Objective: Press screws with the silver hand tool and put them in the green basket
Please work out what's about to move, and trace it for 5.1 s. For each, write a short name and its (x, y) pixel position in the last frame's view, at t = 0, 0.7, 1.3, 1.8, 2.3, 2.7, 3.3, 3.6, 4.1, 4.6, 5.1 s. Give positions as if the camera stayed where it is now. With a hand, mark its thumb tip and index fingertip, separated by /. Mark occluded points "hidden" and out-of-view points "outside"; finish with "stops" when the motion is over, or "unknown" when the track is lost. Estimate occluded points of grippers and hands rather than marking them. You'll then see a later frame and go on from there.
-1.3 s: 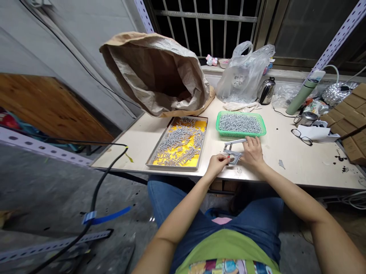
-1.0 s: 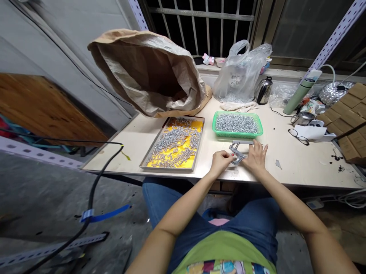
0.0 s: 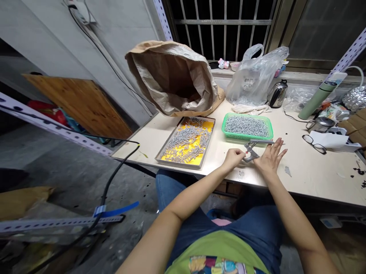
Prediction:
silver hand press tool: (252, 152) (247, 156) (246, 157) (246, 156) (246, 156) (246, 156) (244, 157) (243, 157) (242, 156) stops
small silver screw: (245, 155) (240, 128) hidden hidden hidden hidden hidden hidden hidden hidden hidden
small silver screw: hidden hidden hidden hidden hidden hidden (237, 159) (237, 159) (231, 155) (233, 161) (240, 127)
left hand: (245, 154)/(245, 158) (240, 130)/(242, 133) (196, 136)/(200, 135) (194, 138)/(197, 138) (199, 140)/(200, 140) (200, 137)/(203, 135) (239, 161)/(234, 146) (239, 162)/(237, 146) (232, 154)/(226, 148) (234, 163)/(233, 164) (241, 128)/(240, 129)
right hand: (253, 151)/(270, 140) (249, 154)/(260, 145) (247, 154)/(259, 147) (247, 155)/(259, 147) (249, 155)/(259, 148) (248, 155)/(259, 148) (249, 156)/(257, 145) (248, 156)/(258, 143) (245, 157)/(250, 155) (241, 154)/(247, 146) (244, 154)/(252, 145)

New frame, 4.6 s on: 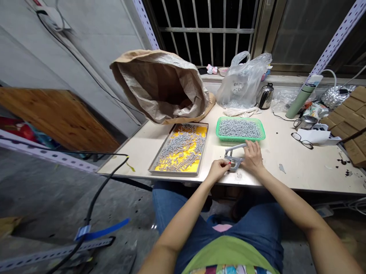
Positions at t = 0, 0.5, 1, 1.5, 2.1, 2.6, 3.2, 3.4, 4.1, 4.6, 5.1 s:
small silver screw: (230, 163) (234, 129) hidden hidden hidden hidden hidden hidden hidden hidden hidden
small silver screw: hidden hidden hidden (222, 155) (229, 159) (230, 161) (227, 156) (231, 159) (232, 132) hidden hidden
left hand: (231, 165)/(230, 166) (235, 131)/(234, 131) (193, 143)/(194, 144) (222, 153)/(220, 153) (231, 159)/(224, 153) (232, 162)/(227, 153) (227, 155)/(223, 152) (231, 157)/(229, 163) (233, 132)/(232, 133) (192, 143)/(195, 142) (194, 140)/(195, 139)
right hand: (237, 155)/(242, 148) (239, 155)/(246, 146) (237, 155)/(246, 146) (236, 155)/(245, 146) (237, 154)/(245, 144) (238, 154)/(246, 143) (240, 156)/(245, 155) (238, 155)/(244, 153) (236, 155)/(245, 145) stops

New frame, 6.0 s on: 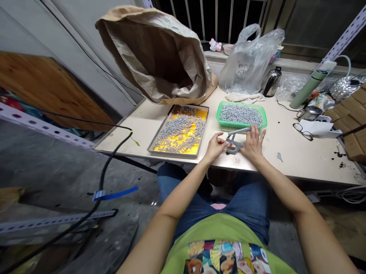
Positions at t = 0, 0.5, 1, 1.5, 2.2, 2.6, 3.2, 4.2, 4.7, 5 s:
small silver screw: (228, 144) (228, 146) (229, 147) (228, 147) (230, 149) (236, 115) hidden hidden hidden hidden
left hand: (227, 142)/(223, 133) (229, 148)/(226, 134) (231, 150)/(227, 135) (229, 147)/(223, 134) (234, 149)/(229, 152) (237, 117)/(237, 117) unknown
right hand: (237, 142)/(244, 131) (238, 142)/(244, 131) (238, 142)/(244, 131) (237, 142)/(243, 138) (236, 142)/(242, 137) (238, 141)/(246, 136) (237, 142)/(244, 138) stops

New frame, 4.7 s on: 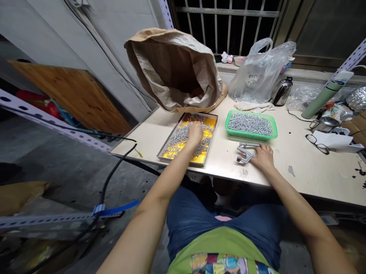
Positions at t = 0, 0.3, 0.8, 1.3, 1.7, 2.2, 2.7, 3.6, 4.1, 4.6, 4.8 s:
small silver screw: hidden (200, 125) (235, 149) (237, 155) (235, 152) (235, 155) (236, 156) (240, 152) (236, 148) (239, 153) (239, 154)
left hand: (199, 128)/(202, 128) (200, 129)/(203, 126) (237, 149)/(232, 147) (240, 158)/(234, 141) (238, 155)/(236, 152) (240, 158)/(234, 140) (240, 159)/(237, 142) (238, 156)/(242, 153) (237, 148)/(236, 149) (243, 155)/(238, 141) (242, 156)/(239, 141)
right hand: (245, 153)/(253, 149) (245, 154)/(253, 149) (246, 151)/(255, 142) (246, 151)/(254, 140) (245, 152)/(254, 141) (247, 151)/(255, 139) (246, 151)/(256, 139) (250, 147)/(262, 137) (250, 146)/(263, 137) (248, 148)/(258, 138) (248, 149)/(257, 139)

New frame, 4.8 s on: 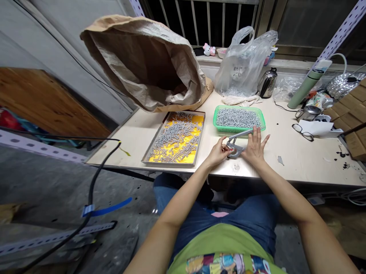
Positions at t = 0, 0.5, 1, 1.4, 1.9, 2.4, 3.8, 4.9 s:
small silver screw: (229, 150) (229, 151) (229, 151) (222, 149) (232, 153) (232, 115) hidden hidden
left hand: (233, 152)/(228, 136) (232, 152)/(226, 135) (233, 152)/(226, 135) (223, 142)/(222, 149) (236, 154)/(230, 156) (235, 118)/(233, 117) (234, 152)/(226, 151) (231, 148)/(227, 149)
right hand: (238, 144)/(246, 133) (237, 145)/(246, 132) (239, 143)/(245, 136) (238, 149)/(242, 149) (237, 145)/(243, 139) (240, 143)/(250, 137) (239, 144)/(246, 134) (238, 146)/(244, 141)

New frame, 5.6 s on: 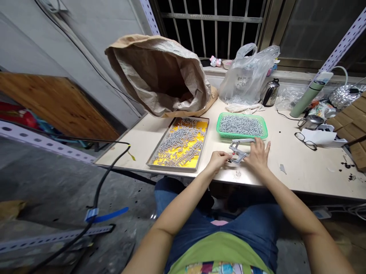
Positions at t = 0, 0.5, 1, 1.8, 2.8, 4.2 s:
silver hand press tool: (238, 154) (251, 160) (250, 162) (249, 162) (250, 161) (238, 161)
small silver screw: hidden hidden hidden hidden (221, 156) (232, 163)
left hand: (234, 154)/(229, 158) (234, 133)/(233, 130) (192, 138)/(196, 139) (197, 142)/(197, 144) (215, 162)/(219, 164) (234, 162)/(230, 163)
right hand: (241, 150)/(250, 143) (251, 159)/(260, 153) (249, 161)/(257, 153) (249, 160)/(258, 154) (251, 161)/(258, 153) (248, 156)/(249, 151)

